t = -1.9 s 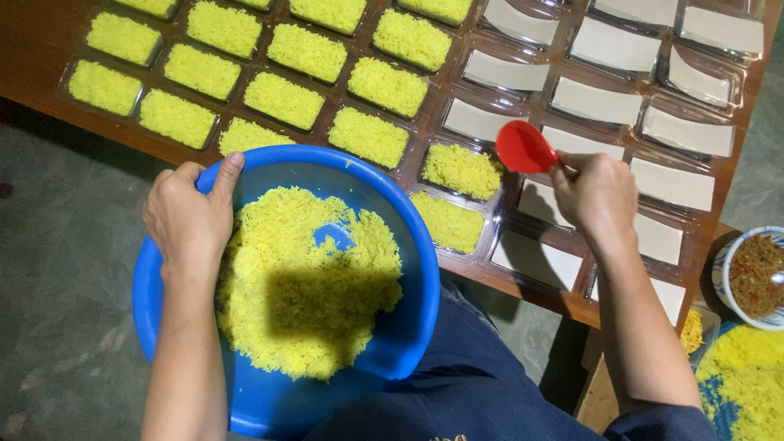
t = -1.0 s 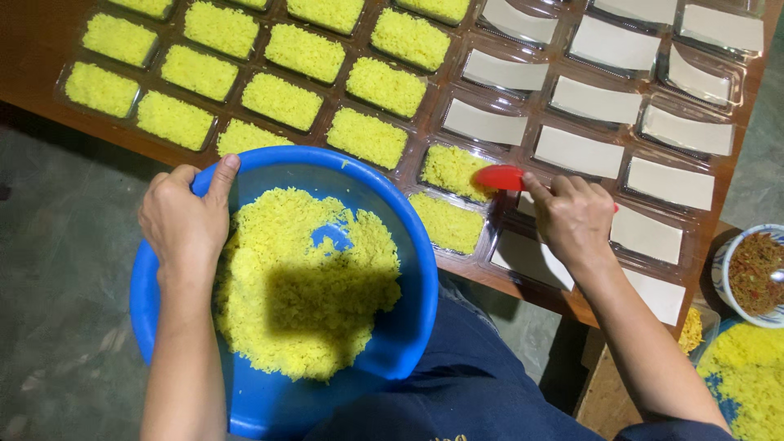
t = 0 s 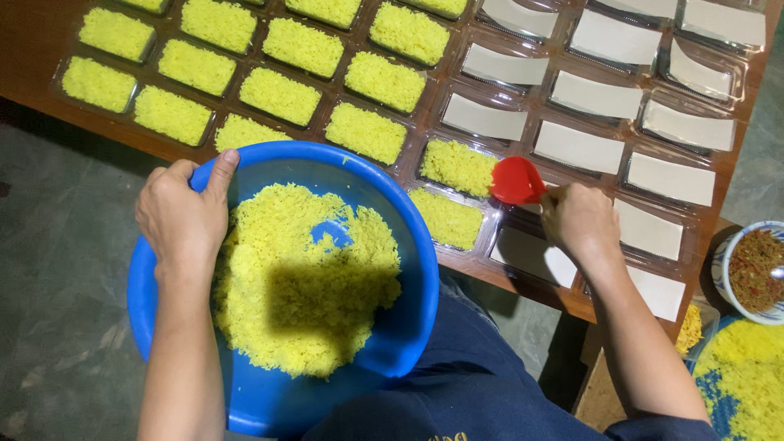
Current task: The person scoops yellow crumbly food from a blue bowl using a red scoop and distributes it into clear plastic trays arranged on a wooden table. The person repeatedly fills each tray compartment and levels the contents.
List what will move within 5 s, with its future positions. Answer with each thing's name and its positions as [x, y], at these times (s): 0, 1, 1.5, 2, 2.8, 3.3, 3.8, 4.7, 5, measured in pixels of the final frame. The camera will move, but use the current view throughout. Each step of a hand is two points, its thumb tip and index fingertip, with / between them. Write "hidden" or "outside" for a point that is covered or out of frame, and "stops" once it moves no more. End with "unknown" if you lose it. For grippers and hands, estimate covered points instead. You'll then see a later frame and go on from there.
red plastic scoop: [521, 183] [494, 186] [482, 169] [458, 163] [451, 166] [464, 173] [483, 146] [534, 169] [505, 172]
right hand: [549, 197]/[551, 204] [520, 199]/[523, 193] [508, 184]/[512, 182] [483, 173]/[482, 158] [479, 179]/[481, 181] [486, 190]/[484, 186] [501, 159]/[502, 147] [561, 195]/[561, 176] [538, 189]/[534, 174]

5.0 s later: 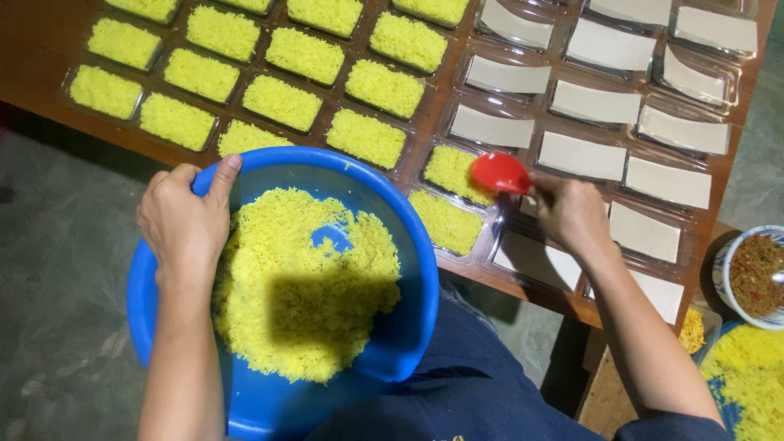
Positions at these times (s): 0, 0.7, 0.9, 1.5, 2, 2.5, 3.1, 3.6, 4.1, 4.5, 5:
blue plastic bowl of yellow rice: [283, 294] [283, 291] [283, 291] [281, 293] [282, 295] [279, 296] [282, 297] [275, 301] [272, 316] [282, 309] [288, 295]
red plastic scoop: [505, 175] [512, 188] [482, 191] [507, 188] [471, 182] [515, 172] [385, 245] [333, 295] [356, 312] [389, 294] [521, 165]
left hand: [237, 160]/[202, 185] [236, 160]/[202, 184] [238, 160]/[204, 184] [239, 160]/[204, 181] [240, 162]/[203, 179] [240, 163]/[204, 181] [251, 165]/[215, 180] [261, 173]/[224, 174] [268, 187]/[228, 189] [271, 170]/[227, 172] [255, 155]/[214, 172]
right hand: [537, 192]/[533, 177] [542, 202]/[531, 192] [516, 204]/[504, 191] [538, 201]/[535, 197] [495, 205]/[488, 193] [539, 193]/[536, 186] [429, 266]/[424, 246] [349, 324]/[360, 313] [387, 335]/[397, 329] [427, 319]/[422, 323] [549, 185]/[551, 187]

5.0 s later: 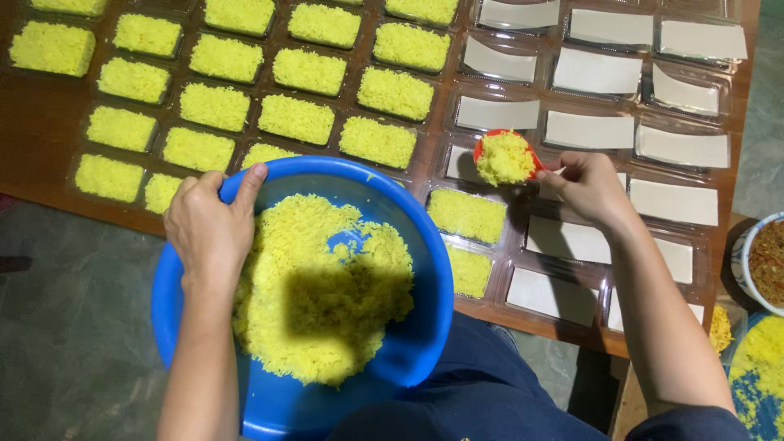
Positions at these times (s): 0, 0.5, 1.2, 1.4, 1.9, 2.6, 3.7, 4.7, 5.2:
blue plastic bowl of yellow rice: [303, 300] [300, 296] [296, 297] [296, 299] [294, 298] [300, 297] [306, 293] [302, 290] [305, 273]
red plastic scoop: [511, 159] [496, 153] [478, 154] [468, 164] [493, 167] [474, 142] [439, 212] [502, 139] [476, 157]
left hand: [263, 170]/[227, 191] [259, 170]/[225, 199] [257, 170]/[223, 201] [255, 171]/[222, 199] [255, 170]/[220, 195] [255, 172]/[226, 184] [256, 165]/[231, 177] [244, 169]/[221, 194] unknown
right hand: [540, 174]/[542, 176] [515, 171]/[520, 163] [506, 159]/[504, 155] [495, 164]/[487, 153] [514, 173]/[514, 168] [513, 178]/[516, 162] [488, 229]/[479, 228] [531, 168]/[529, 146] [492, 186]/[498, 172]

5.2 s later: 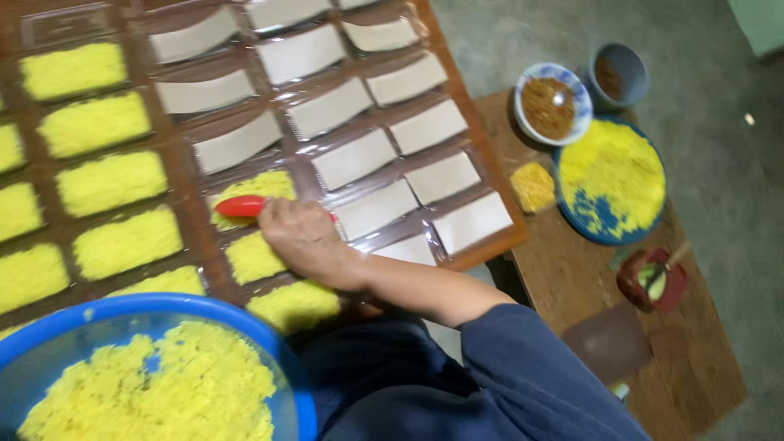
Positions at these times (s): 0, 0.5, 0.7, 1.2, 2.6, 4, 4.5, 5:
blue plastic bowl of yellow rice: [156, 432] [158, 409] [163, 440] outside outside outside outside outside
red plastic scoop: [247, 207] [296, 203] [287, 179] [268, 188] [294, 178] [305, 188] [166, 348] [156, 367]
right hand: [284, 221]/[279, 206] [326, 209]/[324, 206] [324, 188]/[316, 180] [305, 168]/[281, 166] [328, 175]/[315, 166] [338, 183]/[324, 171] [228, 332]/[189, 322] [209, 351]/[181, 340]

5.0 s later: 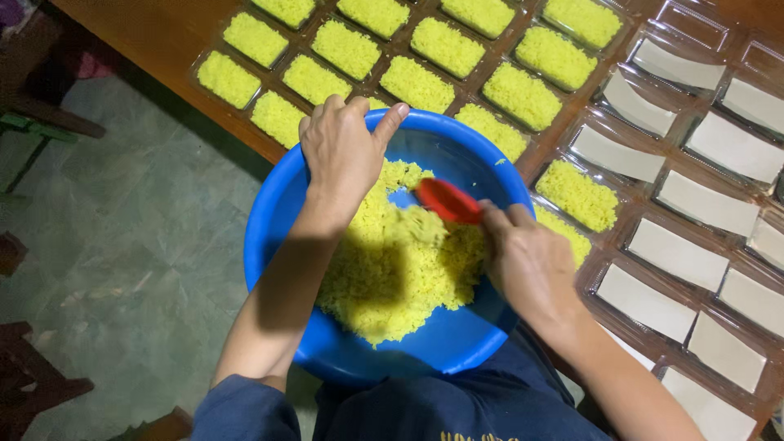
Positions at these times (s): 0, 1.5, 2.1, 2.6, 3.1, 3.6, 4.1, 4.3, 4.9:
blue plastic bowl of yellow rice: [390, 247] [376, 242] [374, 236] stops
red plastic scoop: [453, 203] [624, 190] [628, 190] [596, 211] [608, 207] [636, 208] [619, 227] [620, 217] [599, 204]
left hand: [405, 111]/[366, 115] [385, 101]/[345, 114] [381, 100]/[343, 119] stops
right hand: [491, 232]/[484, 207] [652, 204]/[651, 203] [662, 215]/[664, 204] [619, 239]/[625, 220] [633, 232]/[635, 224] [654, 239]/[650, 243] [628, 252]/[612, 259] [626, 242]/[610, 252] [620, 231]/[614, 226]

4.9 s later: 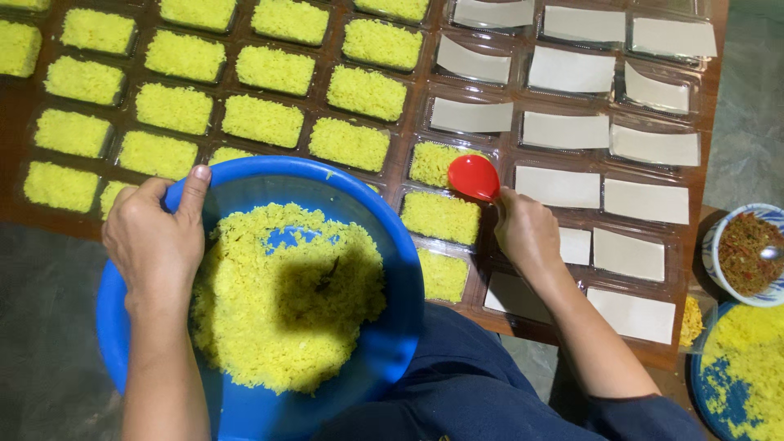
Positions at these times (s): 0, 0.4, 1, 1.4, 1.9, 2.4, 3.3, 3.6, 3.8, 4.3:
blue plastic bowl of yellow rice: [260, 305] [260, 306] [262, 305] [272, 307] [281, 304] [272, 307] [269, 304] stops
red plastic scoop: [477, 179] [443, 159] [454, 174] [332, 231] [304, 249] [355, 245] [478, 164] [493, 159] [489, 155] [508, 146]
left hand: [206, 172]/[179, 200] [201, 175]/[173, 202] [205, 172]/[179, 198] [232, 172]/[197, 179] [236, 168]/[205, 180] [219, 173]/[187, 183] [210, 170]/[182, 200] stops
right hand: [502, 199]/[498, 195] [475, 171]/[468, 169] [490, 186]/[480, 180] [381, 253]/[372, 224] [342, 261]/[342, 251] [394, 263]/[392, 249] [502, 180]/[505, 169] [514, 175]/[516, 159] [519, 175]/[515, 156] [545, 164]/[540, 145]

